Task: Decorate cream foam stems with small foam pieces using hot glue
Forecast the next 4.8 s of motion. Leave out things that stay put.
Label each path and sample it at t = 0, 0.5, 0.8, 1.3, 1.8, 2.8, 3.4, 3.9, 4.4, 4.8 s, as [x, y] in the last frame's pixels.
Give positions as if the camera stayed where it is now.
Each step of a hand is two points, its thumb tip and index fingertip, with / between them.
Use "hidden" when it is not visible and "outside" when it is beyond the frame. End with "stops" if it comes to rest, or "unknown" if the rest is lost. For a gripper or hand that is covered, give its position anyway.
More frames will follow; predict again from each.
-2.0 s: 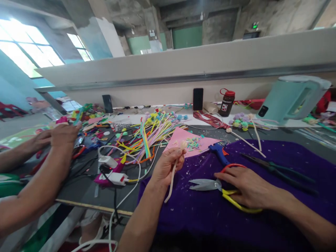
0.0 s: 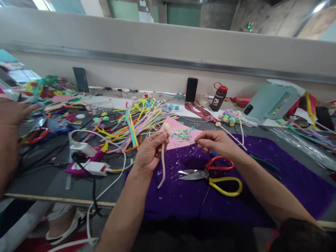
cream foam stem with bud: [163, 155] [149, 157] [147, 156] [148, 154] [168, 158] [172, 159] [173, 160] [174, 161] stops
left hand: [168, 136]/[168, 137] [155, 129]/[155, 130] [150, 127]/[153, 129] [152, 128]/[155, 129] [175, 137]/[177, 141] [181, 141]/[181, 146] [182, 140]/[183, 143] [184, 142]/[184, 145] [185, 142]/[184, 148] [185, 142]/[186, 149]
right hand: [199, 142]/[196, 143] [183, 144]/[184, 147] [173, 144]/[173, 146] [168, 146]/[166, 146] [185, 147]/[185, 144] [190, 139]/[188, 138] [191, 142]/[188, 142] [189, 144]/[185, 143] [187, 143]/[188, 147] [189, 143]/[190, 144]

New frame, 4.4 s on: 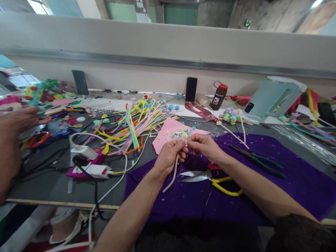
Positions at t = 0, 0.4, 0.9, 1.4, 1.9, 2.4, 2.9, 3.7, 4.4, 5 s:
scissors with red and yellow handles: [212, 177] [212, 177] [212, 177] [212, 177] [212, 177] [212, 177] [213, 175] [178, 161] [169, 169] [169, 169]
cream foam stem with bud: [176, 162] [177, 162] [177, 161] [177, 161] [175, 160] [176, 160] [176, 160] [162, 157] [170, 165] [175, 168]
blue hot glue gun: [209, 142] [209, 142] [209, 142] [209, 142] [209, 142] [209, 142] [209, 142] [209, 142] [209, 142] [219, 140]
left hand: [186, 142]/[186, 149] [186, 142]/[187, 149] [186, 142]/[187, 147] [185, 142]/[185, 146] [184, 141]/[183, 145] [185, 142]/[184, 146] [185, 142]/[185, 146] [167, 134]/[169, 136] [179, 140]/[180, 144] [180, 140]/[180, 144]
right hand: [188, 143]/[189, 147] [191, 143]/[191, 144] [191, 141]/[192, 144] [191, 141]/[192, 144] [246, 144]/[244, 146] [237, 158]/[234, 160] [223, 170]/[220, 165] [189, 157]/[188, 156] [208, 151]/[217, 144] [223, 153]/[208, 146]

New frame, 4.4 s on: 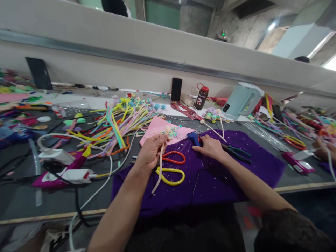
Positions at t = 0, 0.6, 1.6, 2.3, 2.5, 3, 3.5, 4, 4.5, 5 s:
cream foam stem with bud: [161, 161] [166, 164] [169, 164] [168, 164] [167, 164] [174, 161] [177, 163] stops
blue hot glue gun: [194, 139] [203, 135] [204, 140] [202, 141] [203, 139] [204, 143] [203, 143] [202, 143] stops
left hand: [169, 137]/[169, 141] [170, 137]/[169, 142] [174, 139]/[171, 145] [175, 141]/[172, 146] [174, 141]/[171, 145] [176, 141]/[173, 145] [178, 142]/[177, 146] stops
right hand: [194, 147]/[202, 140] [207, 146]/[194, 142] [208, 140]/[197, 149] [205, 142]/[194, 151] [206, 141]/[195, 149] [206, 149]/[195, 152] [203, 151]/[196, 156] [202, 151]/[197, 157] [200, 153]/[198, 161] [200, 154]/[198, 162]

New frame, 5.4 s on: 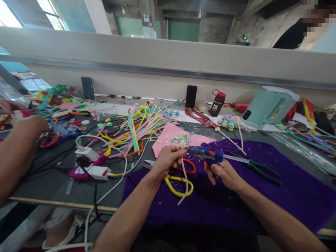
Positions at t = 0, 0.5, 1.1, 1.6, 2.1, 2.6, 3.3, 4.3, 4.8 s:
cream foam stem with bud: [185, 172] [185, 173] [185, 172] [184, 172] [183, 171] [178, 173] [175, 176] stops
blue hot glue gun: [211, 156] [217, 152] [214, 153] [204, 150] [203, 146] stops
left hand: [187, 151]/[185, 156] [186, 152]/[184, 156] [187, 152]/[185, 157] [186, 149]/[184, 154] [187, 150]/[186, 156] [189, 152]/[187, 158] [193, 161]/[193, 164] [193, 164]/[193, 167] [192, 163]/[192, 166]
right hand: [211, 166]/[208, 174] [221, 155]/[211, 167] [220, 157]/[206, 165] [208, 157]/[209, 149] [195, 159]/[193, 153] [197, 149]/[196, 150] [200, 155]/[199, 157] [198, 158]/[197, 160] [199, 157]/[194, 158]

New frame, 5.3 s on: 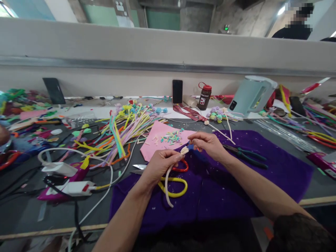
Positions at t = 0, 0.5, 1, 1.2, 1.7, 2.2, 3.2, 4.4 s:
cream foam stem with bud: [167, 175] [166, 176] [167, 177] [165, 178] [165, 179] [166, 177] [177, 167] [193, 165]
left hand: [183, 156]/[183, 161] [184, 157]/[185, 162] [185, 160]/[184, 166] [186, 161]/[185, 167] [186, 161]/[185, 166] [174, 150]/[176, 152] [161, 142]/[165, 150] [179, 154]/[177, 154]
right hand: [194, 141]/[188, 139] [190, 161]/[182, 145] [188, 163]/[181, 149] [189, 166]/[184, 156] [189, 168]/[186, 160] [187, 152]/[185, 153] [174, 152]/[179, 158] [190, 151]/[192, 155]

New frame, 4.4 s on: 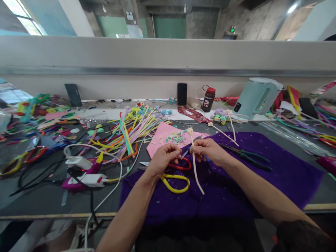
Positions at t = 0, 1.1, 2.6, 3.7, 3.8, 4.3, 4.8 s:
cream foam stem with bud: [194, 162] [193, 164] [187, 168] [151, 163] [157, 165] [163, 168] [171, 171]
left hand: [182, 152]/[180, 152] [179, 150]/[180, 147] [182, 150]/[184, 153] [155, 139]/[158, 141] [161, 141]/[165, 142] [165, 143]/[169, 144] [166, 144]/[171, 145]
right hand: [191, 150]/[193, 154] [190, 151]/[192, 156] [185, 163]/[184, 168] [195, 147]/[193, 149] [202, 145]/[201, 147] [203, 147]/[202, 142] [200, 155]/[190, 154]

